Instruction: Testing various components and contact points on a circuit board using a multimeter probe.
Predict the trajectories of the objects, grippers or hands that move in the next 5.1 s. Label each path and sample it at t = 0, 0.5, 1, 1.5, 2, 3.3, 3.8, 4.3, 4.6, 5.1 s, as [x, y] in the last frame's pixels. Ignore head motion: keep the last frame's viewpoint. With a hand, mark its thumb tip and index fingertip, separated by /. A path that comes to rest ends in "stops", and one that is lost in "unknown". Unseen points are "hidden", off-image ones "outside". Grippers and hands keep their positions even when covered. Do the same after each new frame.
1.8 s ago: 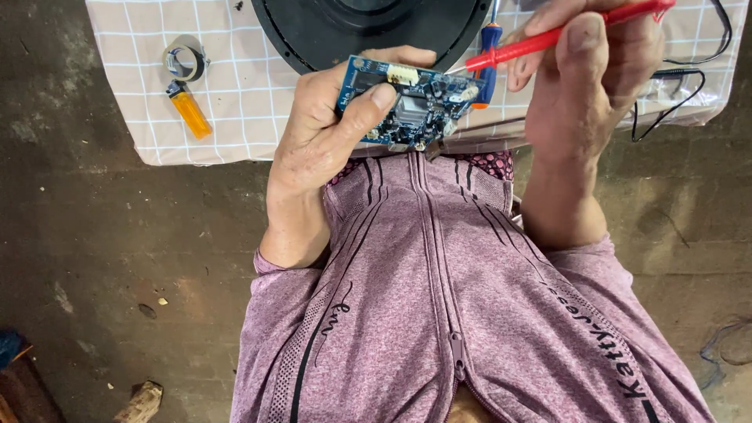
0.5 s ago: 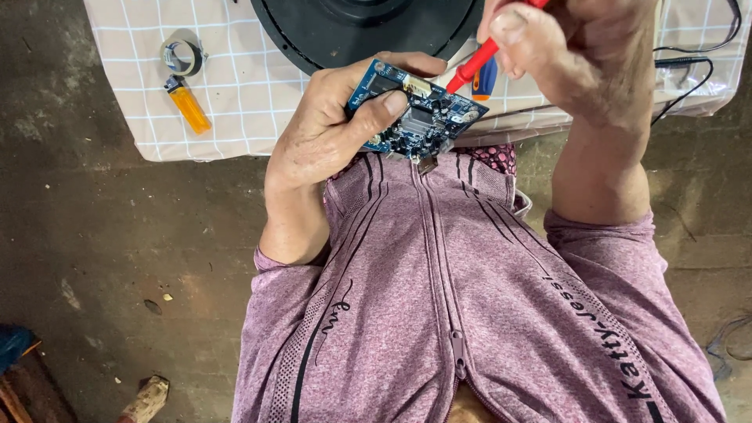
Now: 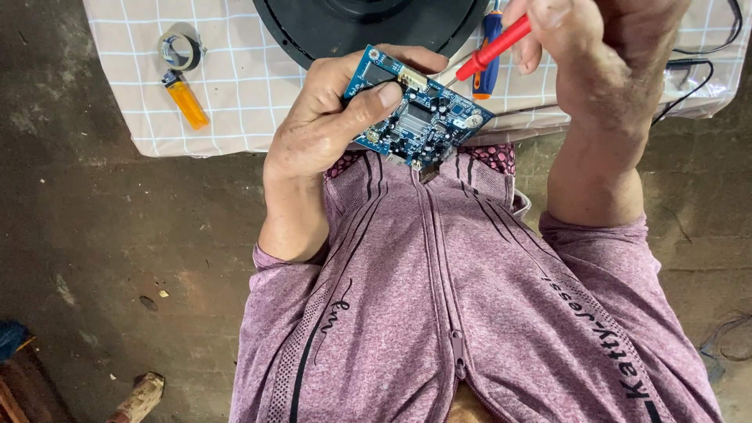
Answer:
blue circuit board: [416, 112] [418, 111] [417, 112] [420, 112] [421, 112] [408, 34] [407, 24] [406, 19] [411, 19] [417, 15]
red multimeter probe: [508, 38] [498, 38] [491, 35] [501, 36] [503, 34] [525, 111] [474, 133] [472, 124] [474, 128] [470, 130]
left hand: [401, 89]/[437, 65] [407, 87]/[440, 66] [406, 86]/[440, 65] [410, 86]/[443, 63] [411, 85]/[444, 64] [345, 25]/[357, 22] [334, 18]/outside [350, 29]/outside [352, 27]/[359, 6] [403, 94]/[354, 22]
right hand: outside/[533, 32] outside/[511, 27] outside/[497, 24] outside/[527, 39] outside [540, 133]/[525, 101] [481, 158]/[472, 129] [476, 152]/[471, 120] stops

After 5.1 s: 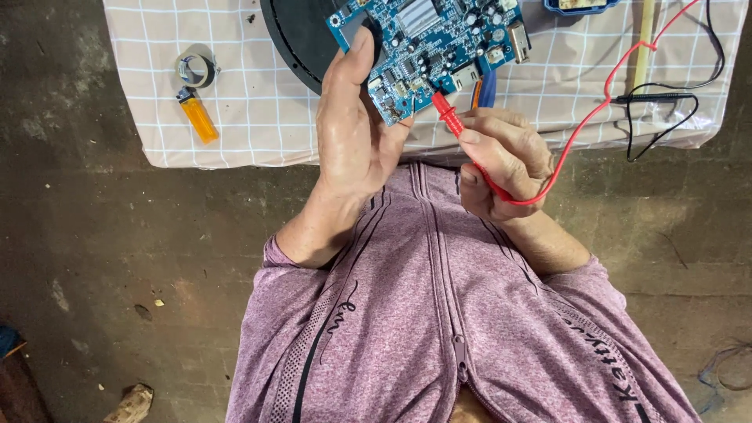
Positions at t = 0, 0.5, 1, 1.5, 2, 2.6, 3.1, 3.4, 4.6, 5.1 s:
red multimeter probe: [470, 147] [478, 142] [489, 134] [501, 130] [492, 138] [489, 138] [485, 143] [483, 143] [548, 82] [539, 74]
left hand: [407, 112]/[364, 45] [373, 55]/[377, 40] [375, 68]/[377, 36] [374, 62]/[382, 31] [403, 101]/[373, 46] [384, 75]/[371, 35] [363, 57]/[374, 43] [367, 61]/[379, 40] [387, 63]/[403, 58] [391, 61]/[408, 69]
right hand: [473, 170]/[466, 141] [484, 166]/[478, 134] [494, 159]/[491, 129] [512, 157]/[506, 122] [498, 163]/[489, 131] [499, 164]/[488, 127] [493, 169]/[486, 137] [489, 169]/[482, 136] [570, 80]/[530, 72] [559, 67]/[520, 65]

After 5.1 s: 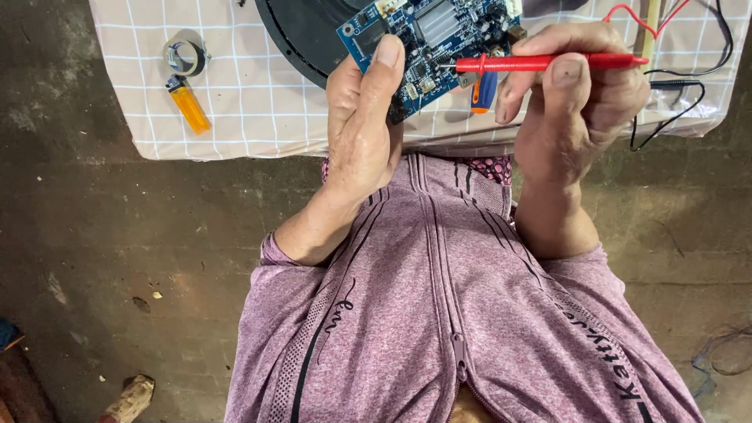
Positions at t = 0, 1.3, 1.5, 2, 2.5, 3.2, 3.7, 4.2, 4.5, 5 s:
blue circuit board: [430, 41] [427, 45] [428, 45] [427, 45] [422, 45] [390, 44] [355, 46] [342, 24] [344, 28] [342, 17]
red multimeter probe: [546, 62] [549, 62] [550, 61] [549, 64] [543, 64] [547, 93] [492, 108] [465, 148] [433, 175] [404, 164]
left hand: [389, 48]/[407, 57] [385, 52]/[405, 37] [387, 50]/[406, 44] [385, 47]/[403, 43] [379, 52]/[400, 53] [340, 36]/[361, 30] [297, 51]/[320, 33] [278, 64]/[282, 24] [281, 73]/[307, 34] [275, 67]/[284, 43]
right hand: [568, 54]/[526, 52] [583, 53]/[531, 52] [588, 51]/[535, 52] [581, 55]/[533, 55] [572, 54]/[523, 50] [584, 105]/[546, 80] [490, 120]/[486, 94] [469, 165]/[449, 155] [441, 191]/[434, 163] [409, 185]/[402, 150]

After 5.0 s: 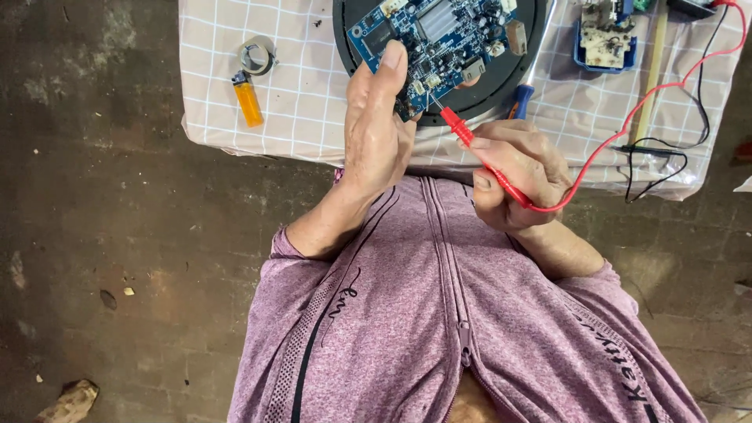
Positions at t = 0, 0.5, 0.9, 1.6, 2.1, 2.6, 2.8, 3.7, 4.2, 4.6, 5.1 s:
blue circuit board: [434, 41] [448, 16] [453, 29] [456, 22] [465, 33] [470, 31] [470, 29] [481, 32] [482, 35] [484, 37] [479, 48]
red multimeter probe: [483, 156] [485, 124] [485, 124] [481, 133] [482, 133] [480, 130] [484, 133] [487, 129] [485, 131] [489, 131] [497, 131]
left hand: [388, 66]/[367, 57] [402, 33]/[414, 44] [411, 91]/[399, 58] [404, 14]/outside [430, 72]/[423, 19] [427, 21]/[420, 26] [429, 20]/[440, 18] [445, 18]/[452, 48] [442, 23]/[448, 58] [445, 29]/[443, 63] [427, 99]/[433, 34]
right hand: [487, 172]/[481, 146] [488, 139]/[482, 114] [487, 136]/[479, 114] [482, 145]/[473, 121] [481, 148]/[476, 120] [479, 144]/[472, 118] [484, 147]/[477, 121] [489, 144]/[481, 118] [486, 146]/[478, 119] [492, 146]/[484, 118] [499, 145]/[494, 119]

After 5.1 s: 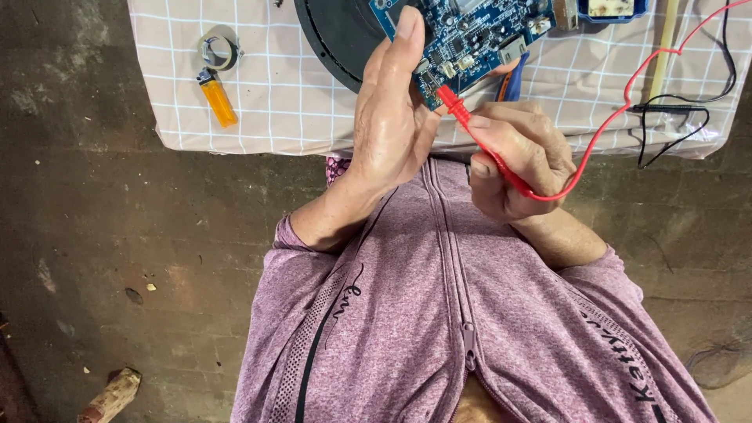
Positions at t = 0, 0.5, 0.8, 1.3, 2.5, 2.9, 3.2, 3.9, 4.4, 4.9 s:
blue circuit board: [462, 32] [460, 32] [461, 32] [456, 29] [445, 29] [443, 28] [444, 28] [450, 23] stops
left hand: [408, 94]/[406, 21] [414, 68]/[408, 15] [411, 45]/[417, 10] [398, 19]/[417, 4] [379, 11]/[427, 21] [381, 9]/[408, 38] [383, 15]/[412, 26] [387, 5]/[451, 11] [389, 2]/[443, 5] outside/[441, 4]
right hand: [485, 157]/[479, 125] [483, 159]/[477, 126] [489, 161]/[481, 127] [488, 160]/[479, 128] [486, 170]/[478, 140] [482, 169]/[474, 141] [490, 164]/[482, 136] stops

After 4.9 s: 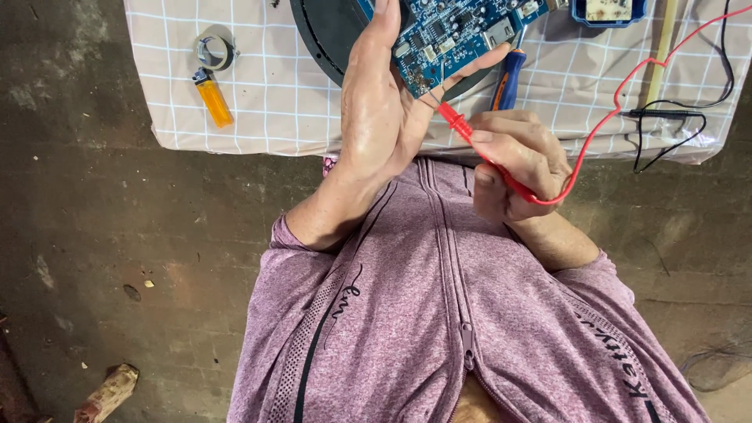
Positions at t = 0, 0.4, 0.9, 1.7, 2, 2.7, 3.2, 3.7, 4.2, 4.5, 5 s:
blue circuit board: [447, 25] [444, 27] [411, 31] [413, 58] [414, 68] [427, 85] [435, 97] [440, 103] [431, 99] [414, 83] [409, 76]
red multimeter probe: [484, 150] [493, 151] [541, 122] [601, 54] [594, 37] [560, 49] [559, 45] [538, 47] [547, 45] [565, 47] [563, 61]
left hand: [381, 1]/[437, 8] [377, 3]/[437, 2] [351, 11]/[402, 10] [401, 79]/[391, 78] [378, 63]/[381, 86] [390, 84]/[385, 109] [406, 89]/[372, 117] [412, 95]/[381, 123] [404, 86]/[369, 113] [383, 76]/[364, 108] [378, 65]/[335, 95]
right hand: [486, 167]/[479, 140] [495, 169]/[488, 140] [554, 141]/[533, 113] [637, 50]/[595, 42] [625, 33]/[593, 34] [583, 39]/[549, 37] [578, 37]/[529, 46] [569, 27]/[514, 50] [593, 16]/[546, 39] [611, 13]/[572, 34] [627, 26]/[553, 56]

